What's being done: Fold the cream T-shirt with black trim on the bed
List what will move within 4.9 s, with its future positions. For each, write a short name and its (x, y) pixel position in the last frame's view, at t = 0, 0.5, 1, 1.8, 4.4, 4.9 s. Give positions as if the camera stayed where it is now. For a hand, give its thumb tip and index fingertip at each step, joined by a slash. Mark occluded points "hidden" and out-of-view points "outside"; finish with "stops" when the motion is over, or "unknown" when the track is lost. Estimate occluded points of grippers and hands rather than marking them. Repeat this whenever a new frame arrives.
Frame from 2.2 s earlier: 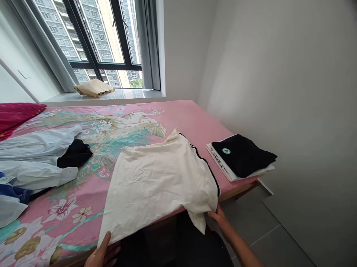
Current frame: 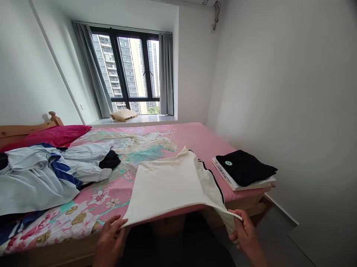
cream T-shirt with black trim: (173, 185) (182, 190) (199, 200) (166, 168) (170, 180) (172, 179)

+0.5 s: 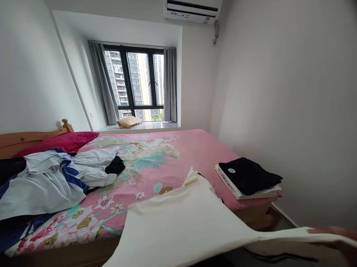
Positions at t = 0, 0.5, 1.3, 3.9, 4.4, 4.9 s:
cream T-shirt with black trim: (184, 195) (200, 204) (169, 174) (173, 187) (175, 186) (173, 184)

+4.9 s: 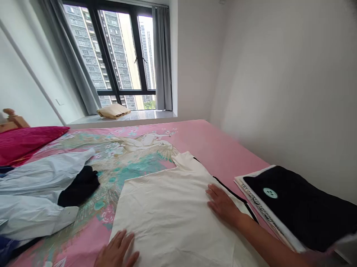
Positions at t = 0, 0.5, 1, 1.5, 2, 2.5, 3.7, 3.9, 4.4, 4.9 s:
cream T-shirt with black trim: (176, 217) (170, 209) (170, 198) (167, 198) (165, 198) (161, 201) (181, 186) (190, 183) (191, 185) (193, 179)
right hand: (211, 201)/(207, 192) (207, 208)/(204, 194) (201, 171)/(201, 173) (189, 156)/(191, 157) (193, 153)/(194, 152) (176, 157)/(178, 159) (215, 170)/(216, 176) (220, 167)/(220, 173) (220, 169)/(221, 174) (221, 171)/(220, 174)

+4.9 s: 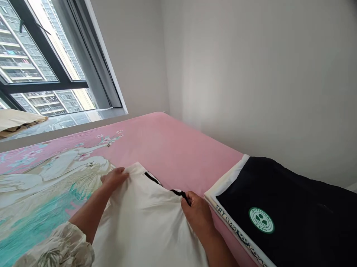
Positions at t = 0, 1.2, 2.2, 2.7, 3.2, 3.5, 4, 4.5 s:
cream T-shirt with black trim: (137, 237) outside hidden hidden hidden hidden hidden hidden
left hand: (127, 174)/(125, 171) outside/(170, 262) unknown
right hand: (183, 198)/(183, 204) (181, 206)/(181, 197) outside unknown

